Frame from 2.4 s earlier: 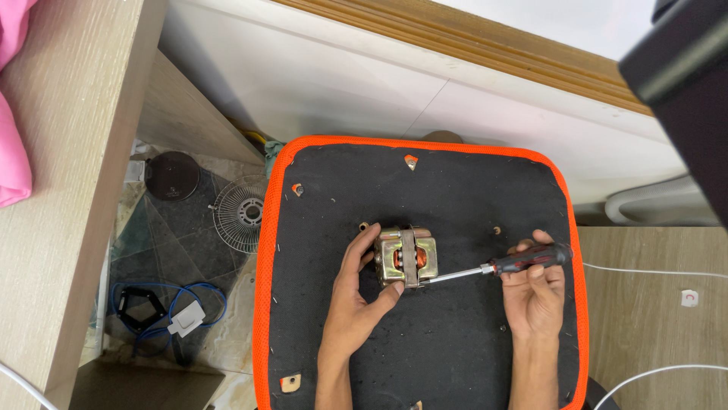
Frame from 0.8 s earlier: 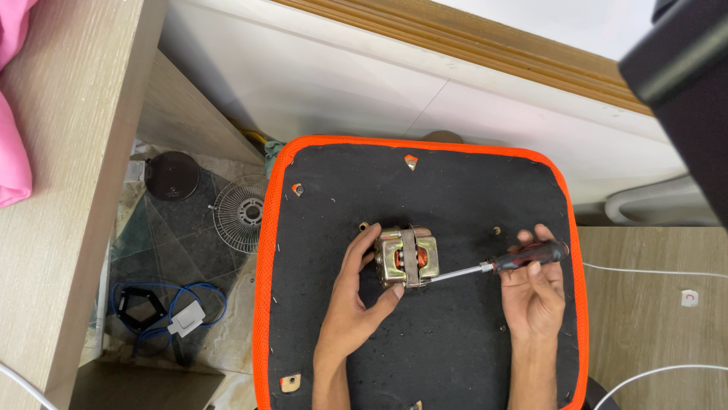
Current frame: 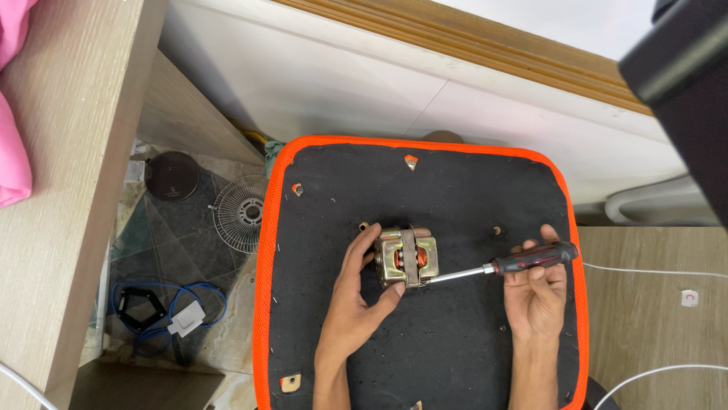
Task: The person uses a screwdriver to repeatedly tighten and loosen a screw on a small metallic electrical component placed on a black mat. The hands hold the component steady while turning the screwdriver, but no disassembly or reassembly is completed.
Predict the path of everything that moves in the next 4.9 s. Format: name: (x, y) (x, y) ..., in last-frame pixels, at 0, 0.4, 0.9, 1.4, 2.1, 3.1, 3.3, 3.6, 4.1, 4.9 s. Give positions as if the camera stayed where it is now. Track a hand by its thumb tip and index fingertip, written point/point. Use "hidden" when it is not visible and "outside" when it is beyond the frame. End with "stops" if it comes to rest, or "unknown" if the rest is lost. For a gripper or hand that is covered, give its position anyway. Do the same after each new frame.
screwdriver with black and red handle: (508, 263) (509, 265) (506, 261) (506, 259) (508, 264) (507, 263) (506, 264) (507, 264) (493, 260) (508, 262)
right hand: (539, 267)/(543, 232) (537, 268)/(542, 236) (527, 266)/(538, 226) (537, 268)/(530, 236) (536, 262)/(532, 239) (533, 260)/(525, 243) (533, 270)/(527, 239) (536, 259)/(526, 241) (518, 258)/(512, 238) (556, 259)/(534, 242)

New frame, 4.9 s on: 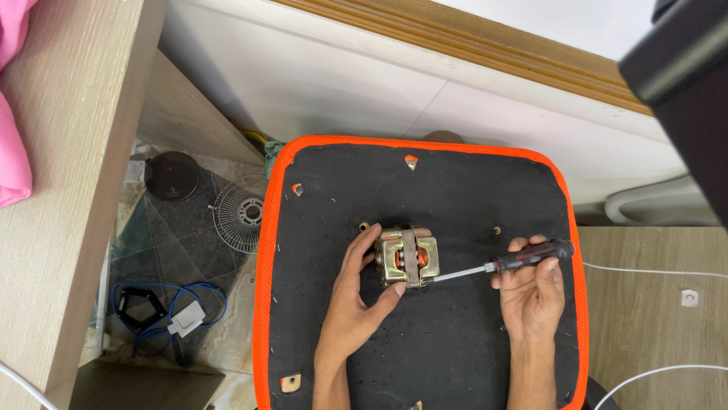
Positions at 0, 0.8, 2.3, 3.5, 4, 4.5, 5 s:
right hand: (555, 259)/(534, 242) (543, 262)/(533, 242) (525, 262)/(524, 255) (531, 271)/(529, 238) (528, 257)/(537, 232) (526, 258)/(532, 245) (540, 265)/(534, 230)

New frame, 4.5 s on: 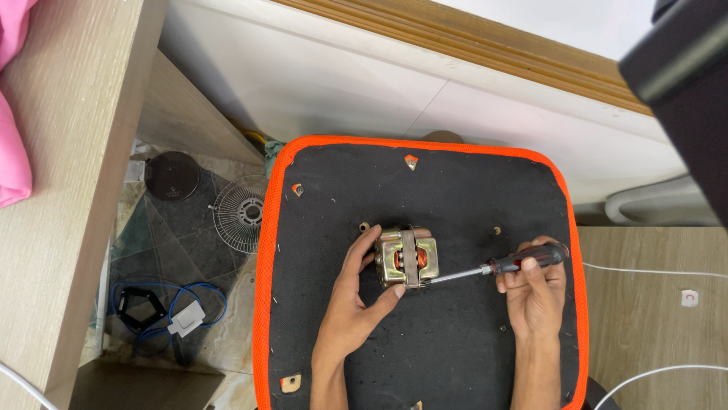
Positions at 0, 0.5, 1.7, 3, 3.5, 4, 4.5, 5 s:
screwdriver with black and red handle: (505, 264) (506, 262) (505, 271) (503, 270) (517, 276) (506, 255) (498, 248) (494, 252)
right hand: (526, 258)/(532, 246) (540, 266)/(534, 231) (534, 261)/(534, 269) (527, 255)/(535, 271) (574, 252)/(541, 265) (567, 251)/(528, 254) (525, 255)/(521, 236) (514, 259)/(519, 235)

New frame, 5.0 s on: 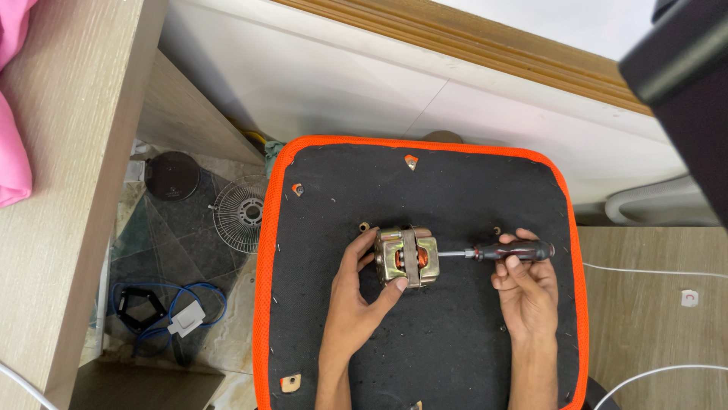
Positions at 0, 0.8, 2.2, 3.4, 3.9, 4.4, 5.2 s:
left hand: (406, 281)/(375, 231) (412, 288)/(376, 227) (431, 292)/(383, 222) (424, 292)/(385, 223) (429, 293)/(384, 223) (432, 292)/(385, 223) (418, 290)/(385, 222)

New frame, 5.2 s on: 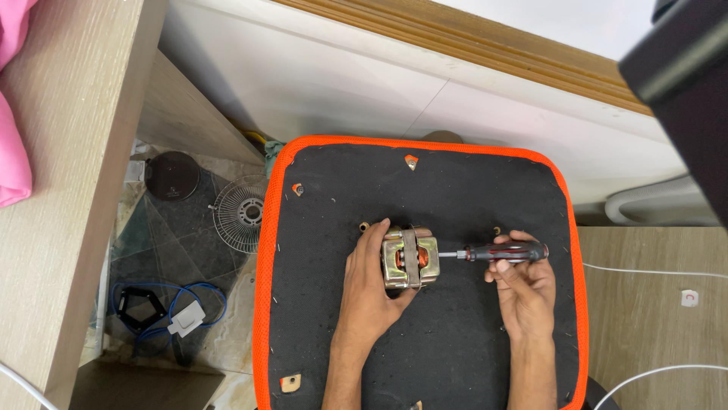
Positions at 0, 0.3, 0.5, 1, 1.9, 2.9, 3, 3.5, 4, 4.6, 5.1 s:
screwdriver with black and red handle: (488, 253) (489, 254) (488, 254) (489, 253) (491, 252) (494, 255) (502, 256) (516, 258) (512, 251) (516, 256) (516, 271)
left hand: (418, 291)/(385, 222) (417, 292)/(384, 222) (417, 290)/(384, 222) (422, 291)/(385, 223) (424, 293)/(384, 223) (430, 291)/(383, 221) (433, 291)/(383, 221) (407, 270)/(410, 243) (413, 272)/(406, 240) (426, 283)/(381, 225) (427, 276)/(377, 230)
right hand: (503, 263)/(512, 238) (504, 263)/(514, 240) (504, 259)/(510, 241) (507, 257)/(513, 240) (505, 261)/(511, 238) (514, 254)/(513, 240) (530, 251)/(522, 244) (564, 250)/(539, 247) (561, 250)/(537, 243) (540, 256)/(539, 247) (544, 266)/(535, 251)

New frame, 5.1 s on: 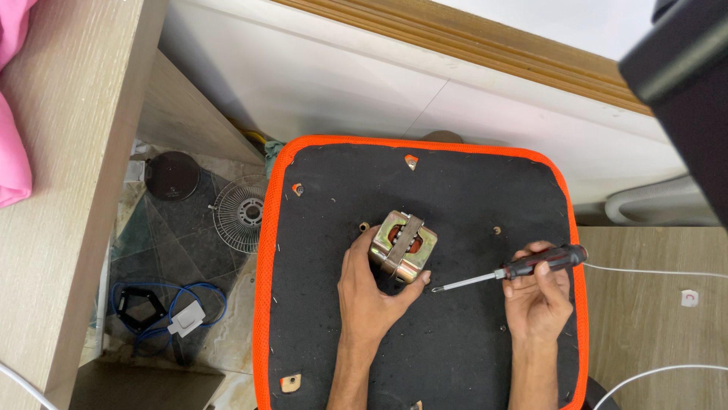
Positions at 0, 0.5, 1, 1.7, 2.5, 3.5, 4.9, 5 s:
screwdriver with black and red handle: (515, 270) (494, 272) (504, 267) (507, 267) (503, 264) (504, 265) stops
small metal electric motor: (404, 245) (409, 251) (421, 250) stops
left hand: (426, 275)/(377, 229) (439, 289)/(381, 228) (418, 295)/(416, 235) (422, 287)/(406, 236) (418, 279)/(399, 228) (420, 281)/(400, 230) (426, 277)/(392, 222) (421, 281)/(396, 224)
right hand: (543, 265)/(534, 250) (507, 273)/(508, 257) (520, 272)/(520, 253) (531, 262)/(525, 254) (527, 260)/(521, 253) (527, 262)/(522, 253) (536, 272)/(538, 252) (542, 271)/(539, 251)

